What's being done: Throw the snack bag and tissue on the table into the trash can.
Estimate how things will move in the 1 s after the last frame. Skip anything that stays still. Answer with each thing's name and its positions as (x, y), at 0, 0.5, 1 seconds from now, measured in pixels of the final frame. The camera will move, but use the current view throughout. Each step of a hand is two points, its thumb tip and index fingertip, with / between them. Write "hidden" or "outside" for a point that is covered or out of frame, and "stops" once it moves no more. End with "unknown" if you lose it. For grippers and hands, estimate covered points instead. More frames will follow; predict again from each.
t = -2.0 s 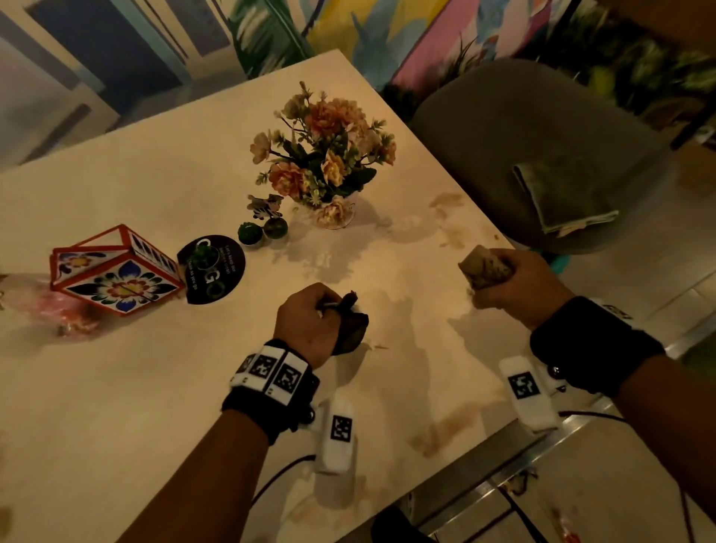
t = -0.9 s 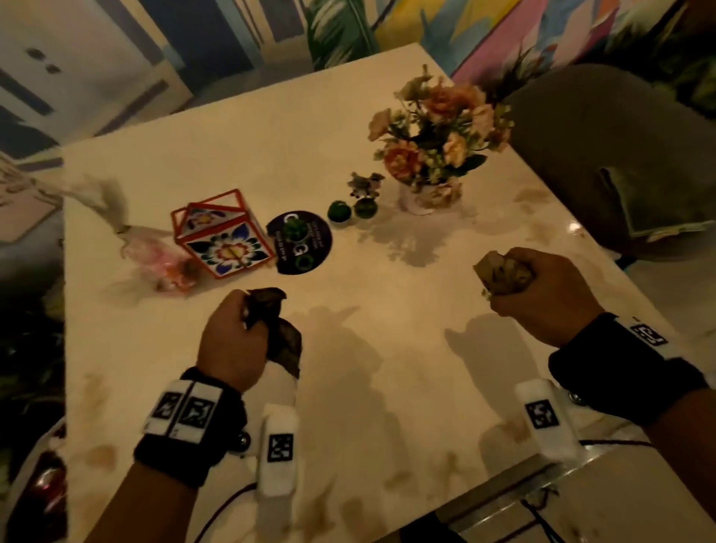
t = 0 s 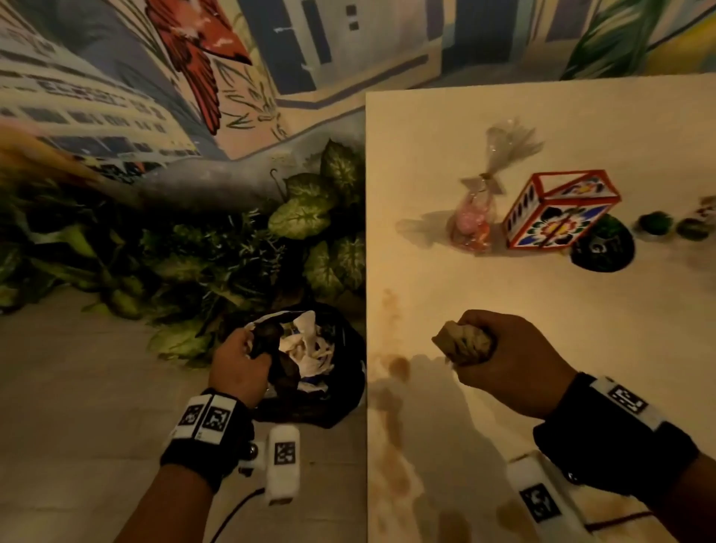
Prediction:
dark snack bag: (272, 348) (206, 358) (234, 355)
crumpled brownish tissue: (462, 343) (313, 328) (283, 340)
left hand: (264, 352)/(262, 341) (209, 370)/(204, 358) (222, 358)/(228, 350)
right hand: (455, 370)/(461, 358) (307, 355)/(305, 340) (268, 360)/(283, 342)

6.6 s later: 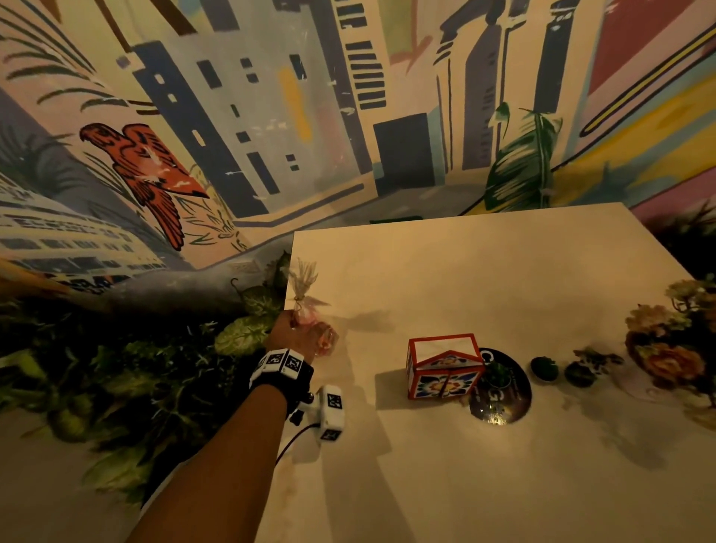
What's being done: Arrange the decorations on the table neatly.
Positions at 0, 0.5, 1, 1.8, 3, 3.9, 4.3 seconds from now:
red floral-patterned box: (444, 367) (444, 367) (444, 367) (426, 360) (373, 316) stops

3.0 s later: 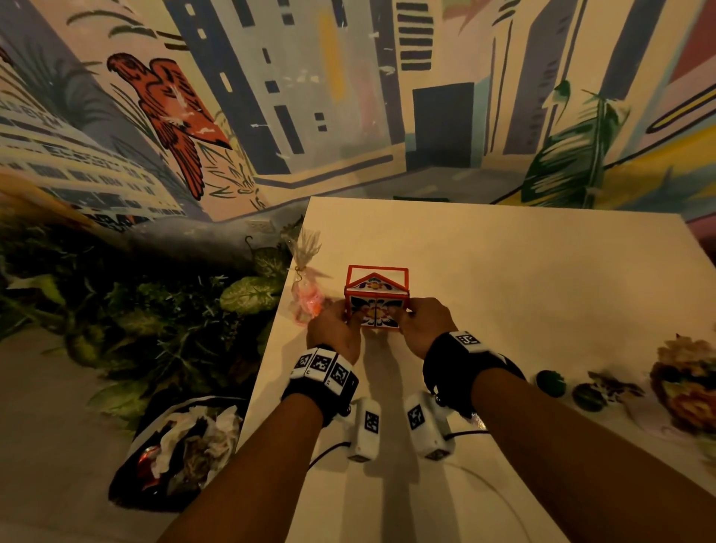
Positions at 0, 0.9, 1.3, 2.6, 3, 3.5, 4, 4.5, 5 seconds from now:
small round green cactus: (549, 384) (549, 384) (549, 384) (549, 384) (556, 386) (533, 376) (482, 323) (479, 317) (485, 317)
tiny potted plant with brownish leaves: (596, 393) (596, 393) (596, 393) (596, 393) (596, 393) (587, 382) (511, 317) (507, 312) (506, 313)

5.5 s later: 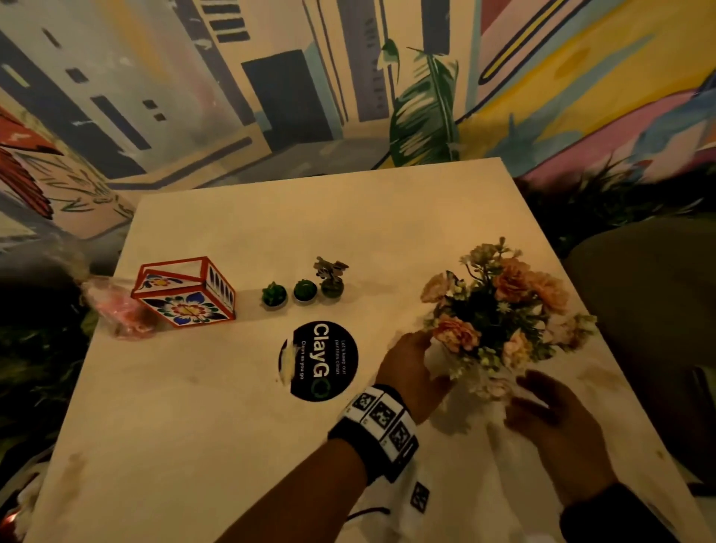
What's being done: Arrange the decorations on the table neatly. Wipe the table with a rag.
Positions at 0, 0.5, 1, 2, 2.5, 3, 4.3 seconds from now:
vase of peach flowers: (500, 317) (471, 305) (391, 255) stops
left hand: (455, 374)/(441, 335) (465, 327)/(435, 314) (376, 325)/(362, 301) unknown
right hand: (506, 410)/(520, 374) (469, 342)/(472, 311) (401, 298)/(403, 272) unknown

